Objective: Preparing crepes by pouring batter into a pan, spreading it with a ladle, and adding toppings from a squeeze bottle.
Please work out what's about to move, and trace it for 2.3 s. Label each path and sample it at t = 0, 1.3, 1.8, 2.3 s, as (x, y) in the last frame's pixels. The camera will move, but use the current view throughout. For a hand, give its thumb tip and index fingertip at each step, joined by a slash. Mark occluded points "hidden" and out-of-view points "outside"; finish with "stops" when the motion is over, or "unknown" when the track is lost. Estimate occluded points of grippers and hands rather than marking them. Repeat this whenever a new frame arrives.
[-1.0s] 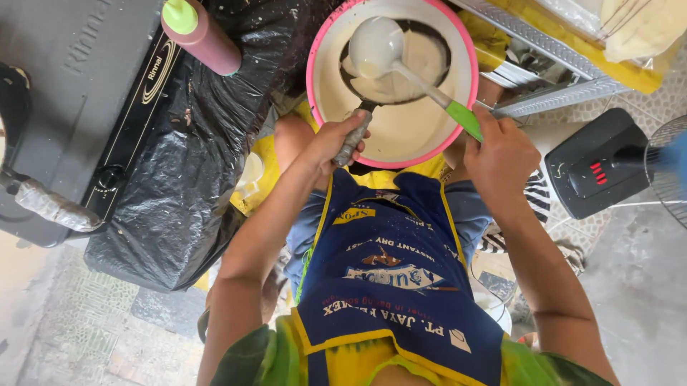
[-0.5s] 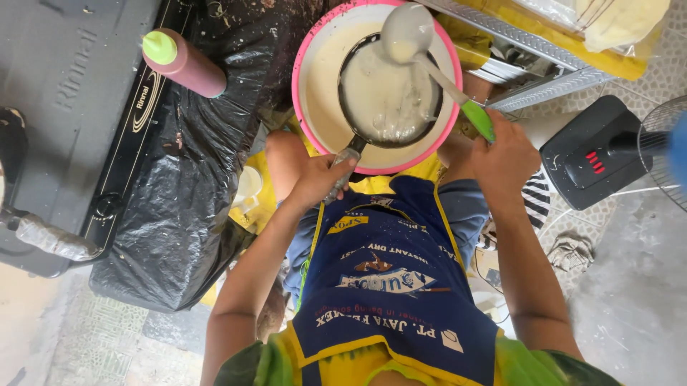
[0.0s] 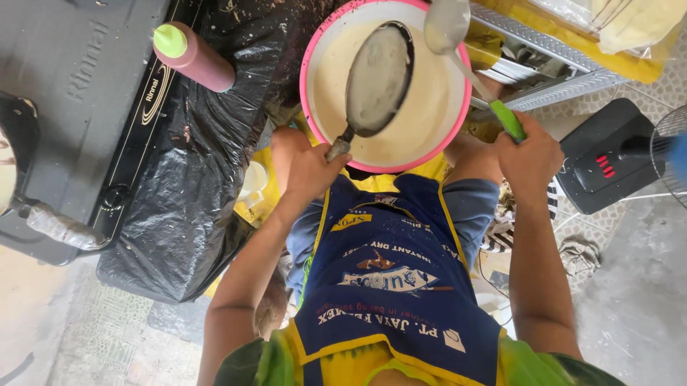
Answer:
ladle with green handle: (469, 70) (433, 159) stops
small frying pan with plain batter: (379, 81) (360, 100) (305, 4) outside
left hand: (349, 158)/(336, 161) (341, 149)/(328, 147) (304, 88)/(311, 99) outside
right hand: (500, 135)/(511, 114) (289, 50)/(280, 22) outside outside

